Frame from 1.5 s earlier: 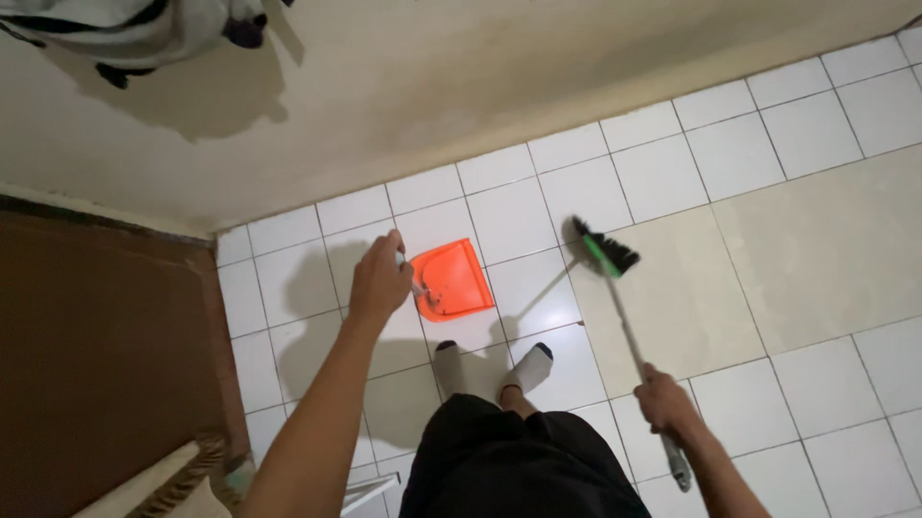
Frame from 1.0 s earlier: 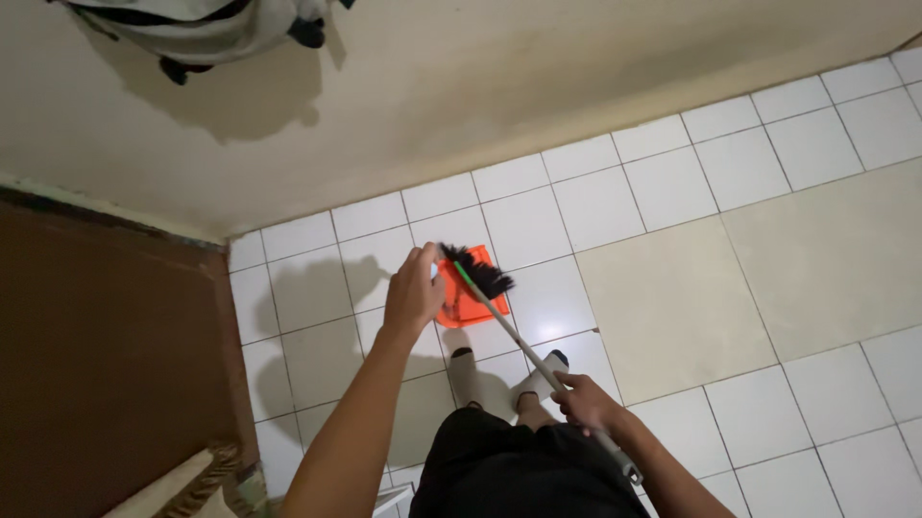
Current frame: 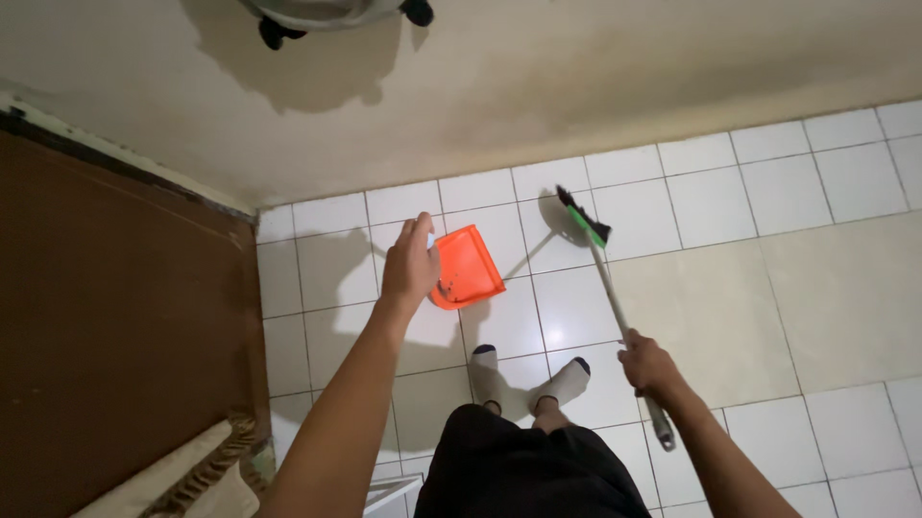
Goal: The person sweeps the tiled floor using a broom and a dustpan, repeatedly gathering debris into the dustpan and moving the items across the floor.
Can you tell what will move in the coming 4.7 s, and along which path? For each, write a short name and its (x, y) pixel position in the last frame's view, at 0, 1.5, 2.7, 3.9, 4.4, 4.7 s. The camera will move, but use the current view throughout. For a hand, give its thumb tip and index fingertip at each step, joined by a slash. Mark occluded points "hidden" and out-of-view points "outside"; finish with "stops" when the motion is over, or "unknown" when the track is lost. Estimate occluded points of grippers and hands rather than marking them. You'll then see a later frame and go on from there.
orange dustpan with long handle: (465, 268) (456, 227) (482, 236) (558, 242) (676, 255) (699, 261)
green broom with black bristles and gray handle: (612, 295) (541, 229) (640, 251) (639, 320) (802, 343) (773, 348)
left hand: (429, 247)/(429, 229) (433, 225)/(417, 211) (454, 234)/(450, 217) (532, 215)/(526, 205) (647, 232)/(646, 218) (677, 241)/(676, 222)
right hand: (622, 350)/(628, 342) (589, 269)/(579, 249) (676, 318)/(678, 299) (687, 405)/(671, 386) (808, 412)/(815, 394) (779, 395)/(773, 396)

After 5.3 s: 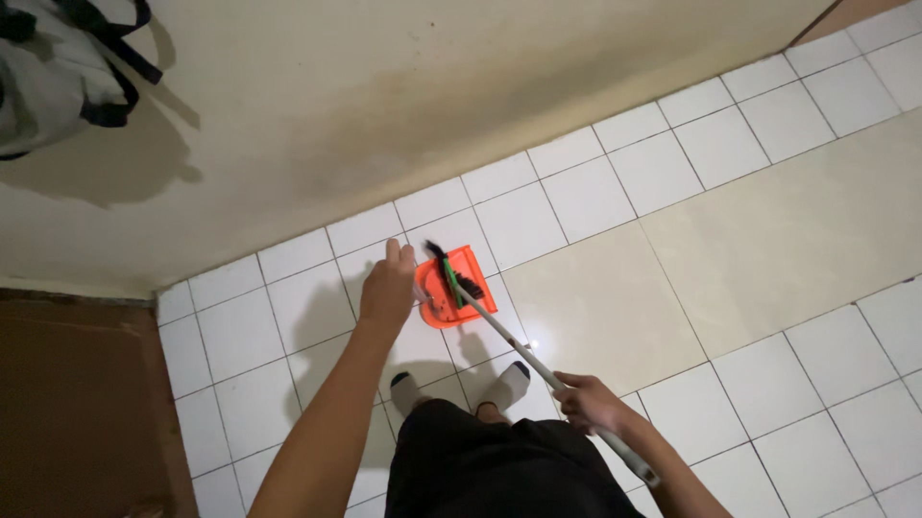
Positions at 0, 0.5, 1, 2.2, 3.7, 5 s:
orange dustpan with long handle: (454, 288) (496, 262) (530, 229) (598, 204) (672, 154) (743, 140)
green broom with black bristles and gray handle: (513, 341) (633, 322) (683, 286) (701, 273) (700, 239) (704, 225)
left hand: (403, 279)/(404, 264) (461, 271)/(451, 242) (488, 212)/(496, 198) (561, 184)/(564, 175) (657, 120)/(673, 110) (721, 114)/(749, 89)
right hand: (558, 395)/(555, 376) (675, 402)/(672, 382) (691, 340)/(697, 326) (756, 346)/(743, 331) (704, 302)/(704, 300) (704, 269)/(699, 268)

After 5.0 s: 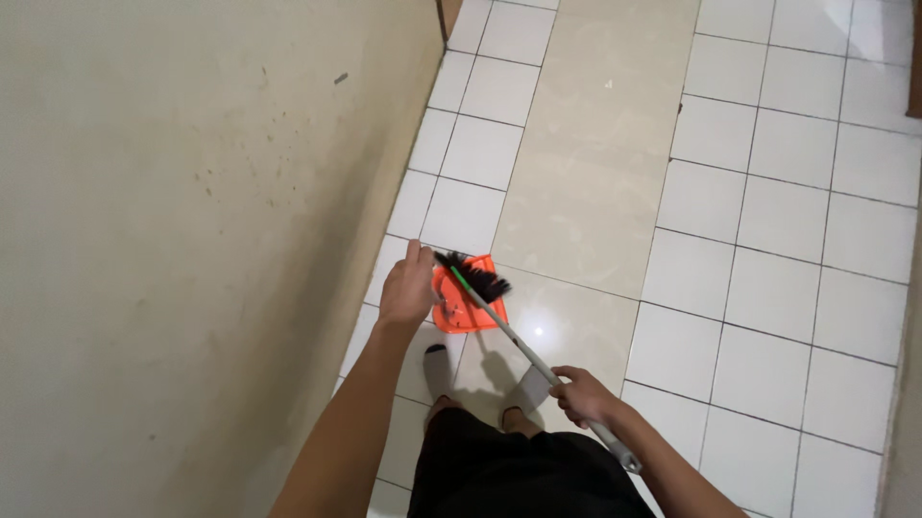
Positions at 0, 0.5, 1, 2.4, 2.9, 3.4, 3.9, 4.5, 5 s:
orange dustpan with long handle: (467, 299) (458, 257) (458, 242) (535, 194) (573, 164) (573, 133) (600, 98) (659, 88) (672, 82)
green broom with black bristles and gray handle: (519, 341) (552, 329) (602, 355) (620, 315) (663, 321) (565, 230) (606, 203) (692, 259) (639, 181)
left hand: (432, 297)/(427, 265) (420, 243)/(419, 234) (424, 220)/(438, 202) (498, 168)/(515, 146) (549, 138)/(571, 116) (560, 103)/(584, 88) (582, 81)/(604, 55) (635, 61)/(665, 45) (661, 51)/(685, 41)
right hand: (553, 390)/(552, 372) (583, 410)/(582, 394) (572, 417)/(599, 407) (613, 391)/(622, 387) (627, 357)/(648, 359) (546, 266)/(561, 268) (583, 262)/(586, 264) (647, 277)/(665, 290) (628, 220)/(635, 226)

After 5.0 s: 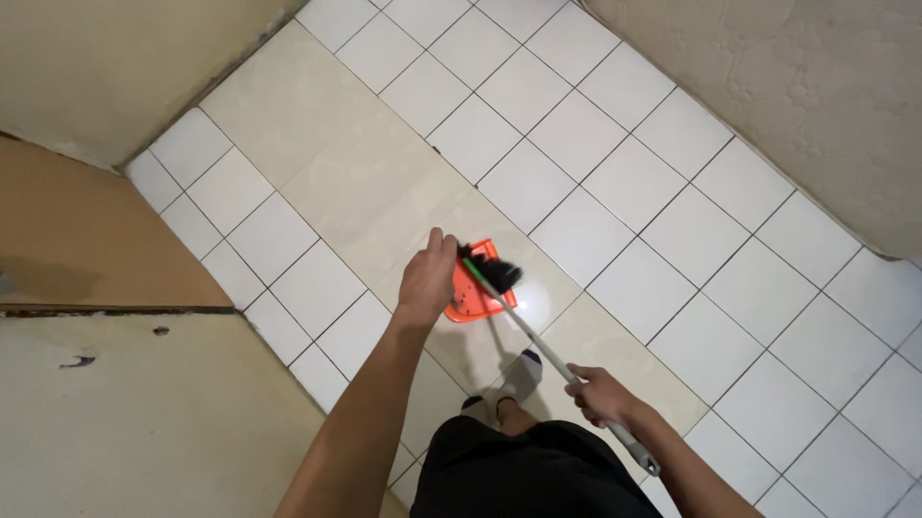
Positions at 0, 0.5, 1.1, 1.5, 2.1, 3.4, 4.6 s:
orange dustpan with long handle: (475, 288) (479, 275) (471, 217) (465, 204) (462, 199) (508, 149) (569, 90)
green broom with black bristles and gray handle: (533, 337) (567, 320) (625, 298) (568, 309) (478, 274) (535, 224) (674, 256)
left hand: (438, 276)/(446, 256) (440, 268)/(438, 251) (438, 204)/(437, 189) (435, 185)/(448, 163) (435, 183)/(449, 160) (481, 125)/(488, 107) (543, 75)/(553, 46)
right hand: (573, 388)/(573, 367) (627, 389)/(621, 370) (616, 363)/(636, 351) (554, 350)/(563, 344) (489, 340)/(500, 326) (556, 275)/(559, 264) (644, 298)/(662, 298)

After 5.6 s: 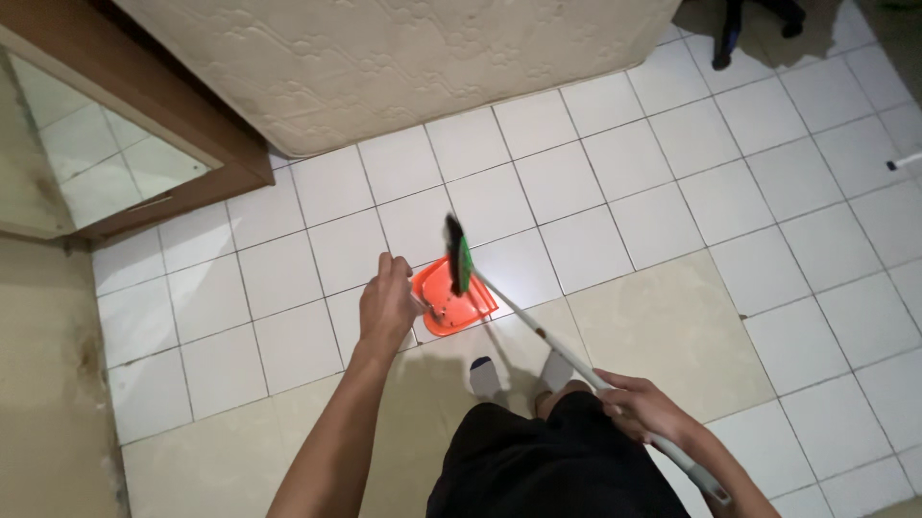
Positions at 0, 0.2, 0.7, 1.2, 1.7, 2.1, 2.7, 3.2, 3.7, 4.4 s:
orange dustpan with long handle: (452, 298) (462, 288) (509, 253) (522, 233) (540, 207) (568, 171) (575, 129) (566, 117) (618, 97) (666, 101)
green broom with black bristles and gray handle: (542, 332) (591, 317) (662, 305) (569, 289) (630, 262) (703, 249) (630, 232) (595, 196) (709, 221) (670, 218)
left hand: (422, 304)/(406, 277) (423, 290)/(421, 267) (467, 252)/(475, 225) (482, 228)/(490, 200) (491, 200)/(495, 185) (516, 161)/(529, 141) (542, 104)/(557, 88) (534, 92)/(554, 72) (586, 79)/(604, 59) (638, 76)/(662, 56)
right hand: (602, 397)/(589, 377) (643, 393)/(641, 373) (668, 358)/(674, 343) (619, 331)/(612, 318) (694, 313)/(675, 309) (724, 317)/(726, 300) (633, 272)/(629, 274) (623, 251)/(616, 247) (693, 272)/(707, 272) (665, 257)/(672, 258)

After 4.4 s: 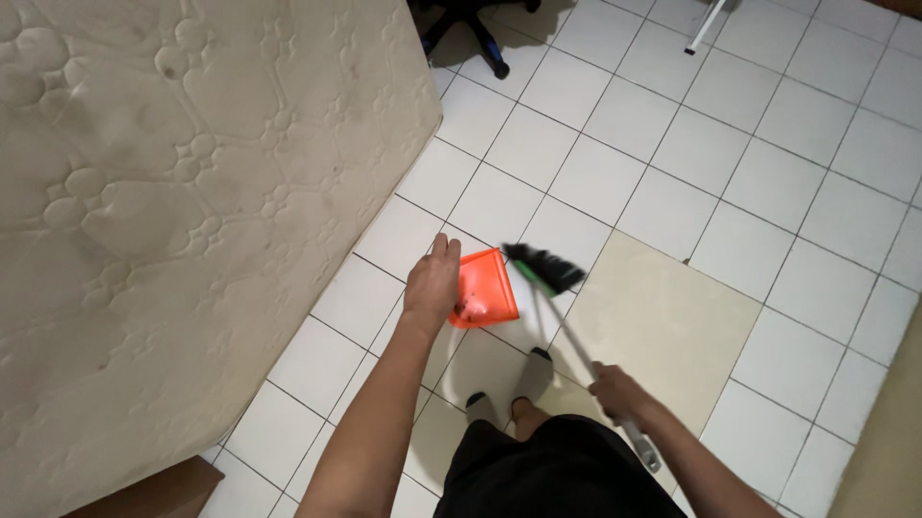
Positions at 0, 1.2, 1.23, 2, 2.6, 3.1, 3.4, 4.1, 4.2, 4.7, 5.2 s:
orange dustpan with long handle: (484, 289) (504, 214) (503, 212) (496, 200) (545, 195) (603, 196) (612, 194) (627, 177) (633, 168) (630, 150) (627, 148)
green broom with black bristles and gray handle: (571, 334) (647, 316) (647, 317) (497, 274) (612, 320) (680, 368) (619, 319) (624, 284) (636, 289) (648, 335) (571, 255)
left hand: (442, 284)/(449, 257) (466, 190)/(474, 174) (466, 189)/(475, 172) (479, 162)/(490, 158) (524, 157)/(532, 152) (583, 161)/(606, 151) (591, 156)/(611, 151) (605, 130)/(623, 127) (614, 125)/(626, 119) (636, 112)/(652, 112) (642, 119)/(665, 116)
right hand: (594, 387)/(599, 367) (632, 383)/(654, 372) (627, 382)/(649, 371) (503, 334)/(501, 327) (585, 392)/(600, 384) (641, 410)/(656, 410) (596, 366)/(596, 361) (609, 355)/(609, 347) (612, 357)/(613, 350) (586, 351)/(608, 364) (533, 278)/(532, 282)

